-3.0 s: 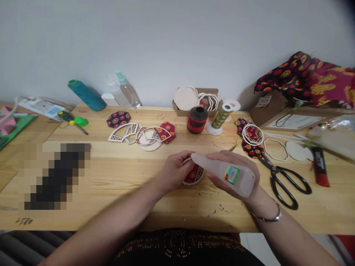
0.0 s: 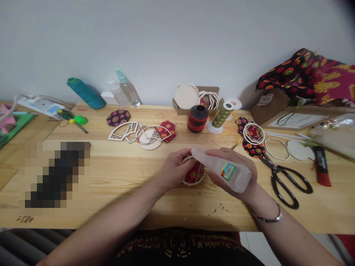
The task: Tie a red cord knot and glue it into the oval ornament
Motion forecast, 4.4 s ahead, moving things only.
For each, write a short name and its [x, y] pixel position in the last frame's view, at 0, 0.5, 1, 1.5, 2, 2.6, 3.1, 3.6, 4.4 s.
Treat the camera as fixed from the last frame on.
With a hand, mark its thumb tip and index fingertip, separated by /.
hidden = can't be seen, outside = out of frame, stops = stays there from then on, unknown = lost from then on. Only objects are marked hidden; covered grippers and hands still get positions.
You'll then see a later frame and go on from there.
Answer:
translucent glue bottle: [224, 169] [250, 141] [232, 148] [255, 153] [238, 158] [233, 160] [231, 164] [253, 133] [239, 110]
left hand: [199, 158]/[201, 153] [197, 157]/[198, 153] [198, 155]/[197, 151] [196, 154]/[195, 149] [197, 155]/[196, 150] [198, 156]/[198, 151] stops
right hand: [208, 169]/[208, 156] [227, 161]/[252, 126] [234, 180]/[231, 136] [229, 194]/[245, 121] [218, 160]/[216, 147] [213, 162]/[213, 149] [214, 169]/[212, 151] [285, 166]/[265, 116] [232, 114]/[240, 105]

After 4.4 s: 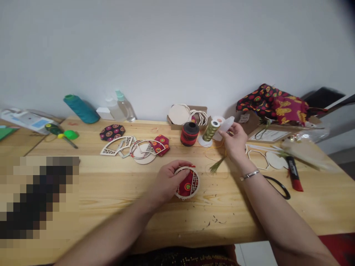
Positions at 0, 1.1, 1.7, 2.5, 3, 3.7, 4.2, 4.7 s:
left hand: [191, 170]/[192, 165] [191, 170]/[192, 165] [191, 170]/[192, 163] [192, 170]/[189, 158] [192, 171]/[190, 159] [194, 175]/[192, 157] [193, 177]/[198, 170] [192, 176]/[194, 171]
right hand: [220, 130]/[225, 122] [201, 156]/[199, 155] [192, 168]/[191, 162] [195, 167]/[191, 166] [195, 167]/[191, 167] [194, 171]/[194, 162] [194, 173]/[198, 164] [193, 171]/[199, 161]

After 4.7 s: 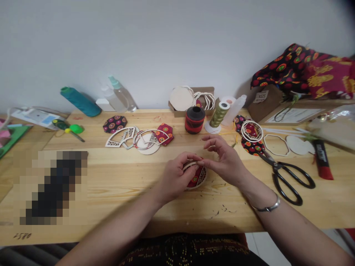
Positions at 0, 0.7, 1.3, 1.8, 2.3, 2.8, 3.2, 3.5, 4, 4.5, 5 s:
red cord loop: [198, 160] [204, 161] [201, 156] [200, 153] [203, 156] [204, 158] [197, 154] [198, 155] [197, 155] [200, 151] [201, 156]
left hand: [198, 165]/[200, 160] [202, 169]/[206, 166] [197, 162]/[193, 146] [195, 165]/[193, 145] [196, 169]/[196, 147] [198, 170]/[197, 147] [195, 160]/[190, 141] [197, 160]/[190, 142] [197, 161]/[192, 143] [196, 161]/[192, 143] [200, 166]/[198, 146]
right hand: [199, 160]/[205, 150] [200, 165]/[205, 149] [213, 142]/[211, 147] [212, 149]/[205, 146] [210, 151]/[205, 152] [212, 152]/[202, 151] [202, 159]/[200, 157] [200, 159]/[197, 155] [202, 160]/[198, 157] [201, 161]/[198, 161] [200, 160]/[203, 162]

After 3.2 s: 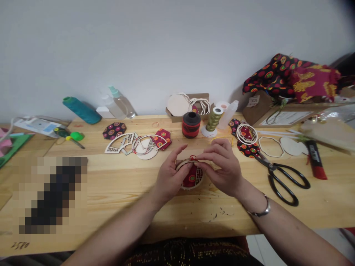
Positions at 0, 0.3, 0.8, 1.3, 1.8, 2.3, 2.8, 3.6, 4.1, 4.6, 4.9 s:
oval wooden ornament with red fabric: [190, 174] [190, 175] [190, 176] [190, 176] [192, 179] [193, 181] [194, 181] [194, 180] [192, 176] [185, 167] [185, 166]
red cord loop: [193, 158] [194, 159] [194, 159] [196, 155] [198, 160] [200, 162] [200, 161] [205, 162] [202, 159] [187, 148] [186, 148]
left hand: [192, 163]/[187, 145] [193, 164]/[187, 146] [193, 165]/[189, 147] [193, 165]/[189, 147] [196, 170]/[194, 150] [198, 174]/[197, 151] [198, 174]/[191, 146] [199, 174]/[188, 144] [195, 166]/[182, 143] [182, 154]/[171, 140] [182, 154]/[171, 140]
right hand: [198, 162]/[196, 160] [196, 162]/[193, 159] [198, 163]/[194, 161] [198, 164]/[194, 164] [197, 163]/[199, 166] [198, 167]/[199, 156] [197, 168]/[203, 156] [197, 168]/[201, 152] [218, 138]/[215, 137] [192, 162]/[188, 160] [190, 165]/[188, 164]

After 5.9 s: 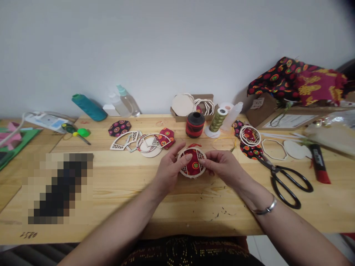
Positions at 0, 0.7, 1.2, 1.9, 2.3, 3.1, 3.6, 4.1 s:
oval wooden ornament with red fabric: [192, 163] [197, 157] [197, 158] [197, 156] [195, 158] [192, 160] [194, 156] [192, 159]
left hand: [191, 155]/[187, 143] [197, 164]/[201, 153] [199, 169]/[201, 150] [195, 158]/[180, 134] [193, 156]/[195, 147] stops
right hand: [198, 160]/[199, 165] [204, 156]/[204, 160] [203, 156]/[204, 160] [203, 155]/[205, 161] [201, 157]/[203, 161] [199, 159]/[198, 161] [200, 156]/[200, 158] [199, 158]/[198, 160]

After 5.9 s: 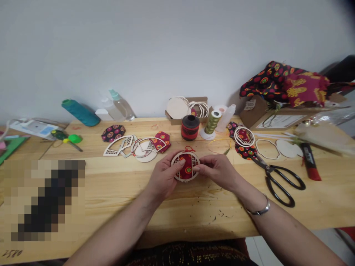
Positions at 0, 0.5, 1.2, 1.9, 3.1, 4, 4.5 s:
oval wooden ornament with red fabric: [185, 166] [193, 176] stops
red cord loop: [189, 149] [199, 158] [199, 156] [199, 158] [197, 158] hidden hidden
left hand: [186, 159]/[186, 150] [194, 169]/[196, 158] [194, 168]/[195, 156] [195, 169]/[197, 159] [195, 168]/[196, 158] [195, 169]/[197, 159] [196, 170]/[198, 160]
right hand: [193, 166]/[195, 172] [212, 140]/[196, 143] [201, 163]/[198, 153] [199, 160]/[199, 157] [201, 160]/[197, 160] [203, 164]/[194, 163] [200, 163]/[196, 164]

